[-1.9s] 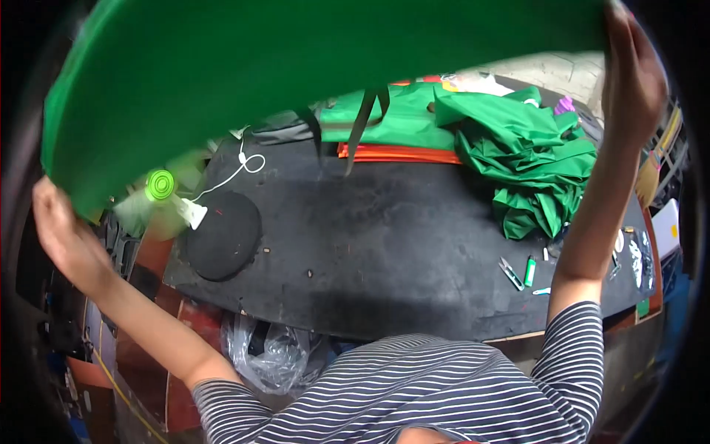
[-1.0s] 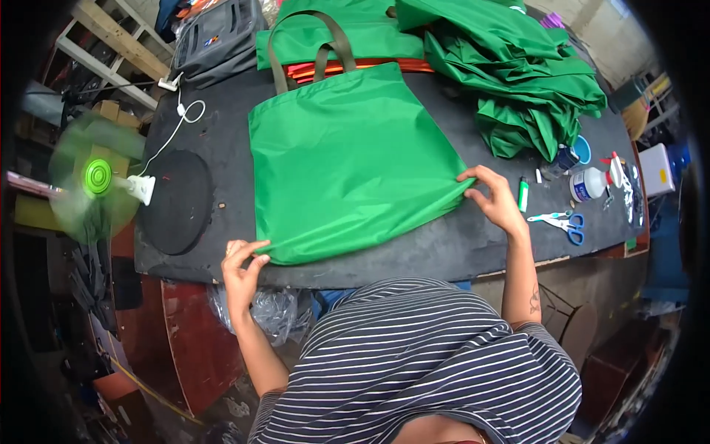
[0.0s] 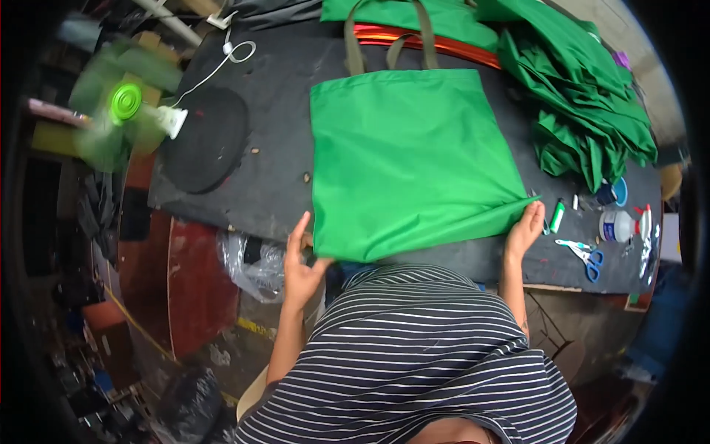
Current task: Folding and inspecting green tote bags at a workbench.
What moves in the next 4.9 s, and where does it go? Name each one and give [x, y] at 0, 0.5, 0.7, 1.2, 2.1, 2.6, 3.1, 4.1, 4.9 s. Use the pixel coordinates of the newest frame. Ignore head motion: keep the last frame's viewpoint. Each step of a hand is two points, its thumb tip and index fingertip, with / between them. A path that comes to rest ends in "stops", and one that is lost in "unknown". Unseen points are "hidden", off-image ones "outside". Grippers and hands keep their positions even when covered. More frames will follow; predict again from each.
green tote bag with olive handles: [410, 161] [403, 158] [403, 158] [403, 168] [405, 176] [403, 167] [398, 162] [406, 150] [408, 152]
left hand: [338, 259]/[304, 211] [309, 234]/[303, 224] [310, 229]/[306, 227] [311, 213]/[308, 216] [307, 217]/[290, 198] [400, 247]/[396, 210] [358, 233]/[327, 201] [400, 96]/[403, 88] [413, 98]/[413, 85]
right hand: [534, 202]/[526, 209] [527, 213]/[521, 212] [522, 216]/[517, 214] [506, 208]/[507, 213] [504, 204]/[506, 215] [418, 236]/[420, 200] [465, 228]/[482, 192] unknown

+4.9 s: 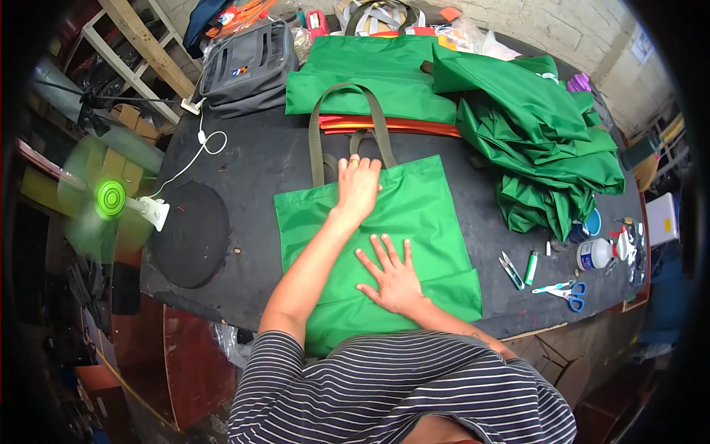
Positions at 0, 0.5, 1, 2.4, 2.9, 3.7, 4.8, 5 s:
green tote bag with olive handles: [377, 239] [376, 240] [372, 242] [382, 258] [370, 248] [375, 245] [368, 253] [374, 249]
left hand: [376, 185]/[374, 172] [376, 188]/[376, 182] [364, 204]/[367, 197] [378, 214]/[376, 204] [357, 169]/[353, 158] [315, 95]/[338, 105] [326, 68]/[326, 50] [372, 133]/[382, 106]

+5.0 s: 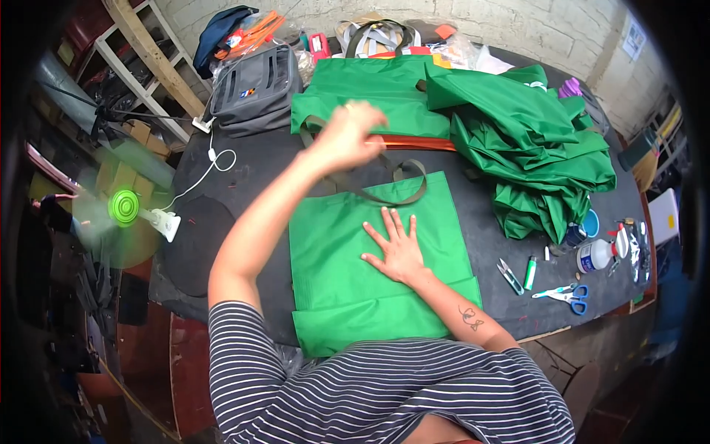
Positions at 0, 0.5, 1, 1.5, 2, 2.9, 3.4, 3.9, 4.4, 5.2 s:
green tote bag with olive handles: [375, 261] [373, 261] [375, 260] [376, 258] [376, 261] [385, 268] [325, 252] outside [378, 86] [380, 101]
left hand: [368, 150]/[376, 124] [358, 187]/[368, 174] [339, 122]/[359, 104] [317, 78]/[317, 58] [284, 201]/[276, 176] [306, 320]/[284, 297] [142, 313]/[145, 285] [112, 9]/outside [304, 109]/[308, 96] [373, 118]/[365, 92]

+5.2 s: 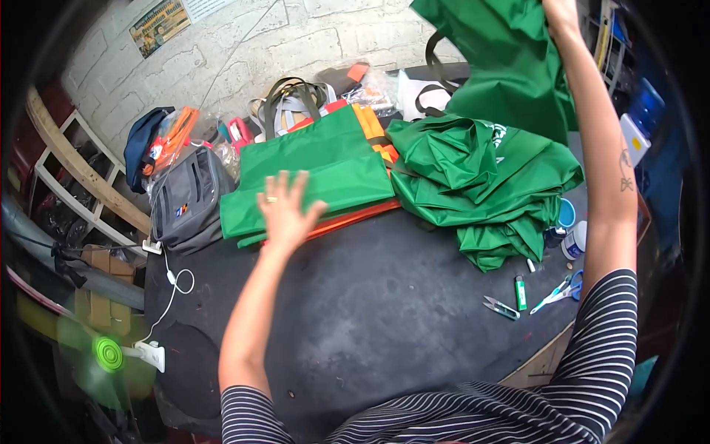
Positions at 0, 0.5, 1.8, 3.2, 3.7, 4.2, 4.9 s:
green tote bag with white logo: [510, 61] [395, 271] [293, 325] [340, 318] [343, 320] [351, 341] [368, 325]
left hand: [308, 207]/[291, 181] [206, 302]/[220, 265] [185, 367]/[179, 362] [257, 244]/[268, 219] [227, 248]/[229, 241] [215, 250]/[212, 238] [384, 326]/[385, 315]
right hand: outside [376, 390]/[347, 374] [406, 231]/[406, 222] [446, 397]/[442, 384] [490, 368]/[507, 376] [505, 356]/[514, 358] [462, 304]/[468, 305]

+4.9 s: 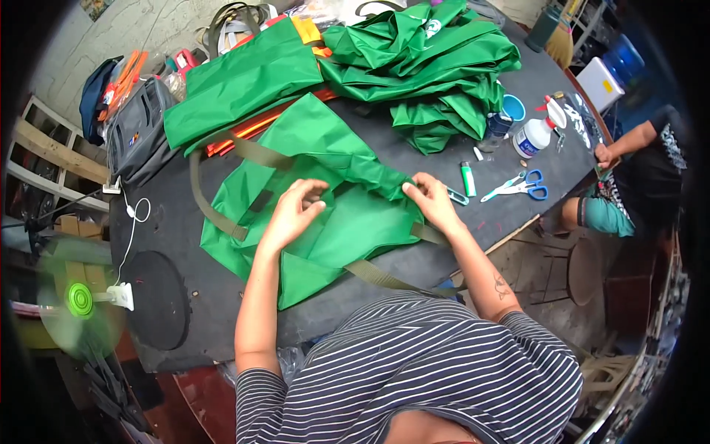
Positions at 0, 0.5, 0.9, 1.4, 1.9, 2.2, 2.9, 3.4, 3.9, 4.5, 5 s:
thread snips: [455, 195] [447, 190] [444, 200] [447, 199] [433, 173] [382, 174] [405, 164] [439, 184] stops
green lighter: [468, 179] [468, 179] [468, 179] [468, 179] [468, 179] [468, 179] [468, 179] [465, 170] [385, 159] [381, 163] [395, 170]
left hand: [325, 203]/[326, 192] [337, 200]/[335, 190] [337, 187]/[335, 173] [338, 174]/[337, 151] [358, 175]/[339, 151] [359, 175]/[342, 149] [364, 173]/[353, 144] [380, 167]/[361, 136] [374, 174]/[358, 127] [368, 175]/[354, 129] [373, 170]/[366, 147]
right hand: [408, 185]/[415, 189] [452, 196]/[457, 187] [450, 205]/[454, 191] [453, 190]/[458, 181] [438, 177]/[436, 163] [382, 177]/[385, 161] [390, 157]/[394, 151] [466, 173]/[476, 165] [376, 160]/[382, 157] [370, 163]/[376, 158] [389, 163]/[396, 164]

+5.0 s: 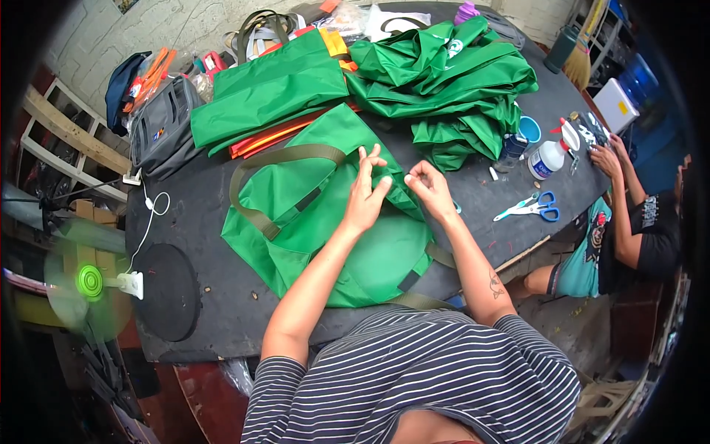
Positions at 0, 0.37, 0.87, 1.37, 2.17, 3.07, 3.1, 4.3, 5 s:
green lighter: [411, 185] [420, 191] [416, 197] [415, 202] [414, 201] [433, 212] [434, 212] [432, 206] [432, 206]
left hand: [390, 184]/[384, 162] [401, 194]/[391, 155] [399, 196]/[395, 155] [399, 199]/[395, 158] [399, 199]/[394, 160] [402, 204]/[400, 160] [403, 204]/[400, 160] [428, 189]/[436, 184] [420, 176]/[431, 182]
right hand: [406, 178]/[412, 180] [408, 191]/[420, 184] [406, 198]/[416, 189] [405, 201]/[416, 193] [403, 201]/[413, 193] [422, 212]/[431, 206] [423, 211]/[432, 205] [423, 205]/[432, 202] [421, 208]/[426, 200]

